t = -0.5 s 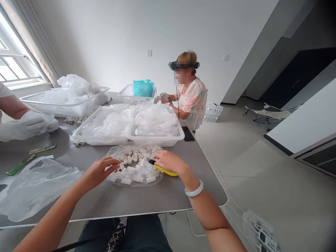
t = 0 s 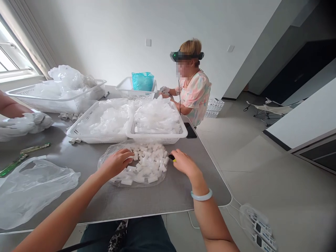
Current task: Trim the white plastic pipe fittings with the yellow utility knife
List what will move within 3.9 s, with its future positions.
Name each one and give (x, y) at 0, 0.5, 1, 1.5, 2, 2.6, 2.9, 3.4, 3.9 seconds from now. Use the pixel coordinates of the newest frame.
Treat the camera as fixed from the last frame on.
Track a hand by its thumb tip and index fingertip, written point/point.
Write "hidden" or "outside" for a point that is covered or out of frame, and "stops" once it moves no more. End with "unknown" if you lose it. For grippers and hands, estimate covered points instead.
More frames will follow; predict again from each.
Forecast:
yellow utility knife: (175, 161) (186, 168) stops
white plastic pipe fitting: hidden (134, 154) (122, 150) (127, 151) (126, 151) (127, 153) (130, 154) (127, 152) (133, 156)
left hand: (133, 157)/(135, 158) (135, 156)/(133, 155) (120, 148)/(125, 145) (125, 151)/(131, 147) (125, 149)/(128, 148) (126, 151)/(135, 150) unknown
right hand: (177, 161)/(170, 160) (142, 153)/(138, 153) (134, 163)/(126, 164) (129, 166)/(120, 170) (126, 168)/(117, 171) (126, 172)/(118, 169) (127, 170)/(123, 171) (127, 170)/(121, 170) (127, 173)/(124, 174)

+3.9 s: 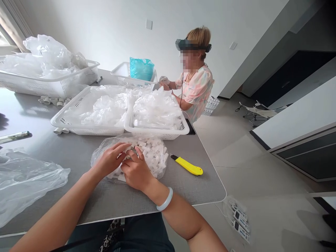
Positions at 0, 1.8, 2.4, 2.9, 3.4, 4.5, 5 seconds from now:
white plastic pipe fitting: (130, 151) (125, 154) (126, 150) (121, 155) (127, 153) (130, 153) (127, 153)
left hand: (125, 151)/(132, 148) (129, 160)/(130, 152) (128, 153)/(131, 147) (126, 158)/(126, 157) (130, 151)/(132, 156) (128, 153)/(134, 152) (126, 150)/(132, 149)
right hand: (122, 168)/(120, 169) (132, 154)/(132, 164) (123, 165)/(118, 174) (117, 177)/(113, 184) (118, 177)/(113, 183) (128, 165)/(122, 171) (124, 165)/(116, 168)

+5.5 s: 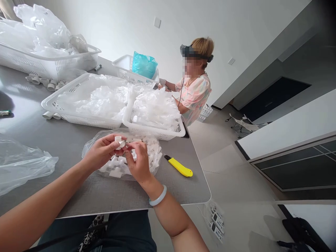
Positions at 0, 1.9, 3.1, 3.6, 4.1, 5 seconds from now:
white plastic pipe fitting: (120, 143) (124, 151) (123, 143) (114, 135) (126, 148) (122, 145)
left hand: (123, 142)/(125, 141) (122, 146)/(124, 146) (124, 140)/(126, 139) (118, 138)/(116, 132) (126, 147)/(127, 148) (125, 146)/(125, 143)
right hand: (125, 152)/(123, 145) (124, 153)/(124, 145) (121, 161)/(115, 162) (133, 152)/(127, 156) (124, 159)/(118, 165) (125, 150)/(125, 144)

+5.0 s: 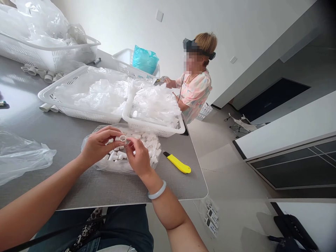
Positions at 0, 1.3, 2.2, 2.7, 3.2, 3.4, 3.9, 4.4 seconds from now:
yellow utility knife: (177, 163) (177, 163) (177, 163) (177, 160) (145, 141) (139, 140) (138, 145) (136, 145)
white plastic pipe fitting: (121, 140) (128, 140) (121, 133) (122, 134) (121, 136) (123, 136) (126, 142) (128, 142)
left hand: (124, 141)/(124, 138) (125, 140)/(128, 144) (122, 139)/(126, 132) (125, 138)/(127, 133) (123, 138)/(129, 135) (120, 135)/(130, 134) (127, 148)/(130, 143) (128, 148)/(132, 141)
right hand: (124, 145)/(124, 139) (127, 144)/(126, 137) (155, 135)/(150, 132) (174, 160)/(171, 157) (139, 141)/(133, 135) (136, 143)/(133, 140) (124, 146)/(133, 148) (126, 146)/(134, 150)

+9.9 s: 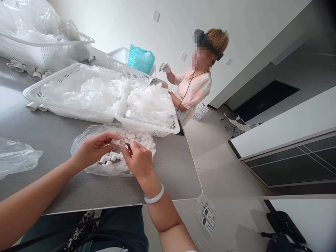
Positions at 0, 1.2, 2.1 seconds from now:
right hand: (119, 147)/(127, 153) (113, 149)/(122, 156) (123, 145)/(130, 153)

